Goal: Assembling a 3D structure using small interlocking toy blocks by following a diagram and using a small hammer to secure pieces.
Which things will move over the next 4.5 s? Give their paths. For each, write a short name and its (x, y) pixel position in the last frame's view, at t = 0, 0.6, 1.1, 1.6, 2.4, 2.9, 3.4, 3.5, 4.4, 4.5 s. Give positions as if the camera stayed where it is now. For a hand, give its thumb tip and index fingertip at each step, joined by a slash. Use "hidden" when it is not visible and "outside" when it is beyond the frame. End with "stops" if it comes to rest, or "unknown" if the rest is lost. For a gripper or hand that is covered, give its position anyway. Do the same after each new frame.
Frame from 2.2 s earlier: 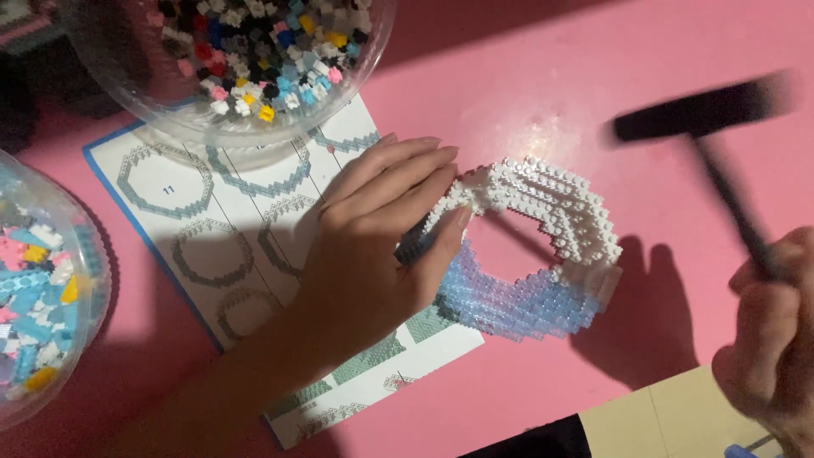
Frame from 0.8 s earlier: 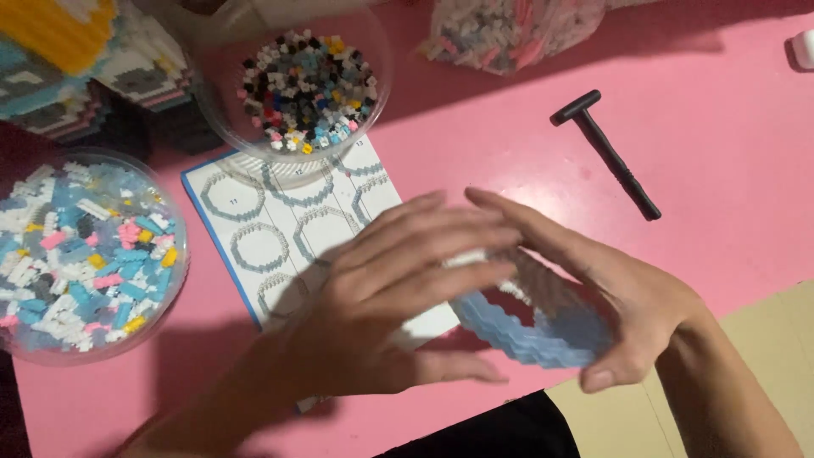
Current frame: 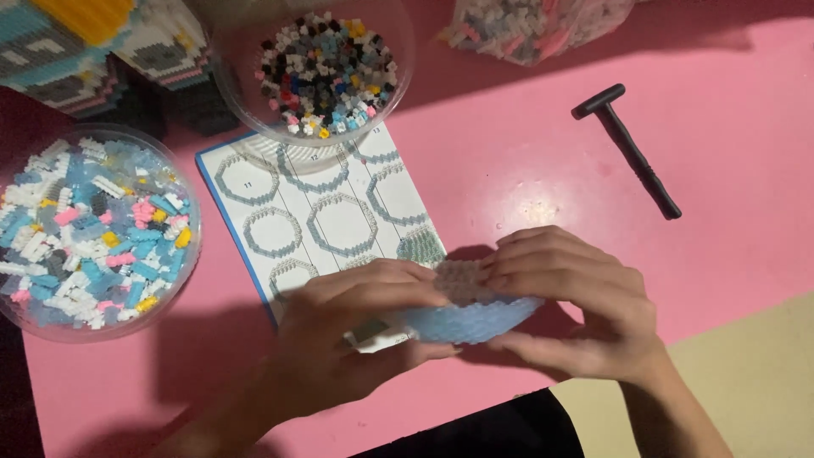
blue and white toy block ring: (464, 303) (408, 301) (400, 291) (395, 291) (379, 287) (381, 292) (388, 289) (394, 289) (395, 295) (402, 301)
left hand: (448, 349)/(443, 299) (409, 338)/(397, 304) (385, 326)/(376, 291) (382, 330)/(381, 295) (393, 322)/(375, 291) (394, 328)/(370, 280) (394, 335)/(375, 286) (398, 335)/(376, 290) (407, 343)/(387, 299) (414, 350)/(390, 299)
right hand: (481, 345)/(493, 281) (427, 334)/(432, 291) (417, 327)/(435, 278) (423, 326)/(427, 288) (422, 298)/(424, 285) (394, 342)/(407, 288) (407, 325)/(414, 283) (408, 324)/(416, 287) (422, 332)/(429, 295) (418, 336)/(431, 293)

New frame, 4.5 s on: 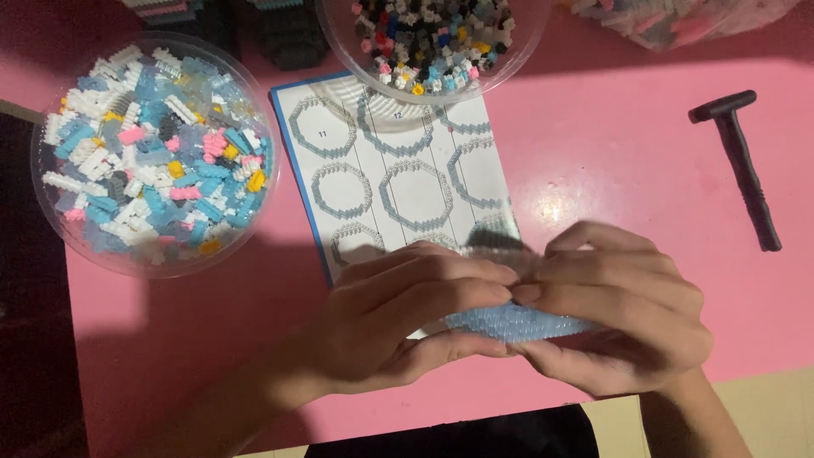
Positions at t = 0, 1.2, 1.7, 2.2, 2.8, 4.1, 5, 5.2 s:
blue and white toy block ring: (502, 298) (518, 304) (524, 307) (518, 298) (515, 301) (506, 298) stops
left hand: (510, 353)/(503, 297) (519, 359)/(524, 319) (487, 339)/(498, 296) (495, 341)/(500, 302) (498, 345)/(509, 309) (498, 331)/(514, 317) (503, 337)/(517, 328) (520, 352)/(511, 305)
right hand: (509, 338)/(534, 295) (514, 351)/(537, 319) (522, 356)/(564, 309) (510, 345)/(546, 296) (506, 357)/(543, 312) (531, 345)/(553, 313) (543, 346)/(564, 316) (536, 331)/(564, 307)

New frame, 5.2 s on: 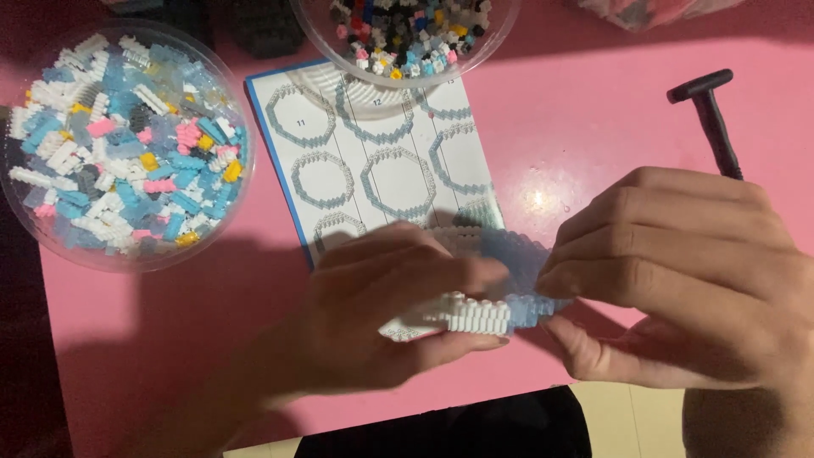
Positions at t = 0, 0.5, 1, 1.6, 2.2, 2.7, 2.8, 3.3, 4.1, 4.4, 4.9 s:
blue and white toy block ring: (486, 282) (486, 282) (482, 286) (488, 279) (490, 283) (491, 280) (490, 281) (484, 285) (487, 266) (483, 270) (486, 275)
left hand: (501, 330)/(489, 283) (507, 328)/(496, 302) (500, 329)/(493, 301) (491, 326)/(486, 276) (482, 309)/(492, 276) (490, 308)/(493, 284) (493, 309)/(494, 285) (487, 314)/(489, 292) (484, 309)/(479, 272) (491, 305)/(488, 284) (485, 302)/(485, 287)
right hand: (514, 307)/(542, 283) (493, 313)/(556, 291) (498, 292)/(549, 282) (537, 297)/(566, 275) (508, 301)/(566, 284) (510, 297)/(554, 286) (514, 299)/(540, 283) (484, 328)/(529, 292) (520, 289)/(551, 279) (521, 302)/(547, 274) (503, 294)/(529, 283)

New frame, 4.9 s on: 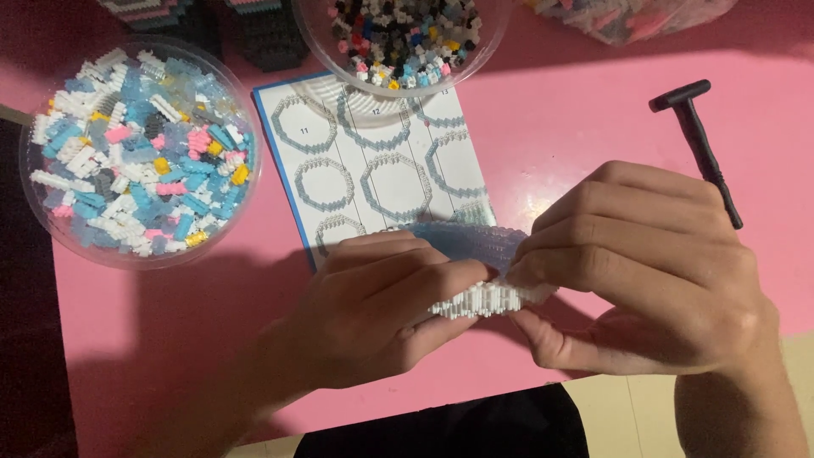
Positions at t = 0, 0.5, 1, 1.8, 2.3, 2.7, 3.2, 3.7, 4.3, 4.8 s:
blue and white toy block ring: (476, 270) (467, 269) (461, 268) (458, 279) (456, 281) (464, 279) (473, 266) (455, 271) (448, 268) (445, 274)
left hand: (476, 298)/(475, 282) (471, 297)/(470, 277) (468, 297)/(464, 282) (478, 312)/(459, 290) (480, 324)/(455, 275) (468, 328)/(453, 284) (461, 311)/(450, 278) (484, 316)/(453, 285) (461, 293)/(447, 266) (476, 299)/(449, 285)
right hand: (490, 285)/(513, 276) (481, 297)/(501, 274) (469, 305)/(515, 290) (474, 310)/(496, 289) (473, 301)/(512, 285) (508, 294)/(520, 280) (548, 274)/(548, 261) (465, 323)/(484, 283) (453, 308)/(470, 282) (450, 307)/(508, 295)

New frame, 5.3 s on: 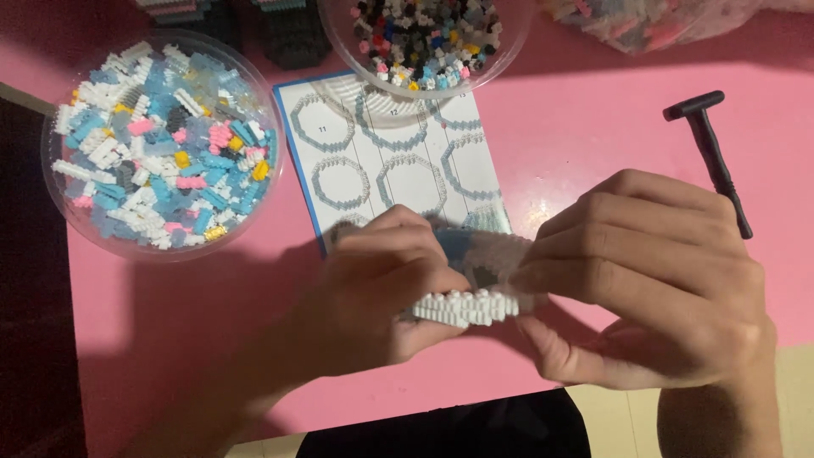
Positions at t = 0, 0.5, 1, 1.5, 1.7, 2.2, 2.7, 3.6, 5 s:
left hand: (482, 317)/(447, 297) (486, 310)/(445, 305) (476, 303)/(446, 304) (494, 342)/(466, 291) (485, 341)/(466, 296) (490, 345)/(472, 296) (482, 328)/(459, 288) (465, 317)/(444, 304) (461, 318)/(420, 293)
right hand: (505, 298)/(521, 281) (497, 299)/(528, 292) (487, 301)/(533, 293) (506, 305)/(533, 285) (503, 307)/(521, 287) (480, 307)/(530, 293) (494, 306)/(527, 284) (477, 320)/(498, 286) (459, 289)/(509, 273)

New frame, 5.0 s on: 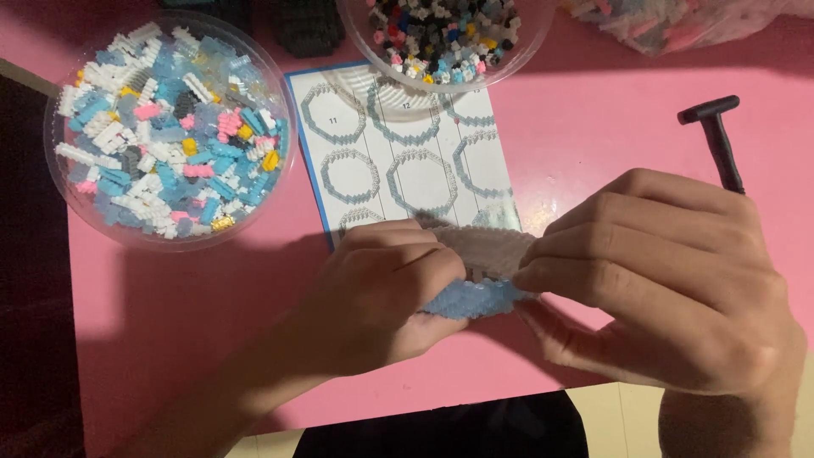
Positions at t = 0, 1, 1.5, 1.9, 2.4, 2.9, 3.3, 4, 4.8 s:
blue and white toy block ring: (477, 272) (479, 274) (477, 276) (477, 278) (476, 276) (475, 276) (477, 283) (489, 273) (499, 256)
left hand: (467, 316)/(428, 291) (462, 301)/(423, 290) (443, 307)/(413, 301) (451, 305)/(415, 303) (445, 302)/(421, 301) (435, 288)/(423, 301) (447, 288)/(429, 307) (498, 312)/(481, 264) (525, 297)/(497, 264)
right hand: (475, 289)/(527, 274) (488, 307)/(524, 282) (470, 301)/(514, 278) (489, 317)/(512, 286) (473, 315)/(507, 277) (455, 299)/(499, 278) (460, 314)/(492, 297) (515, 297)/(523, 269) (528, 273)/(551, 254)

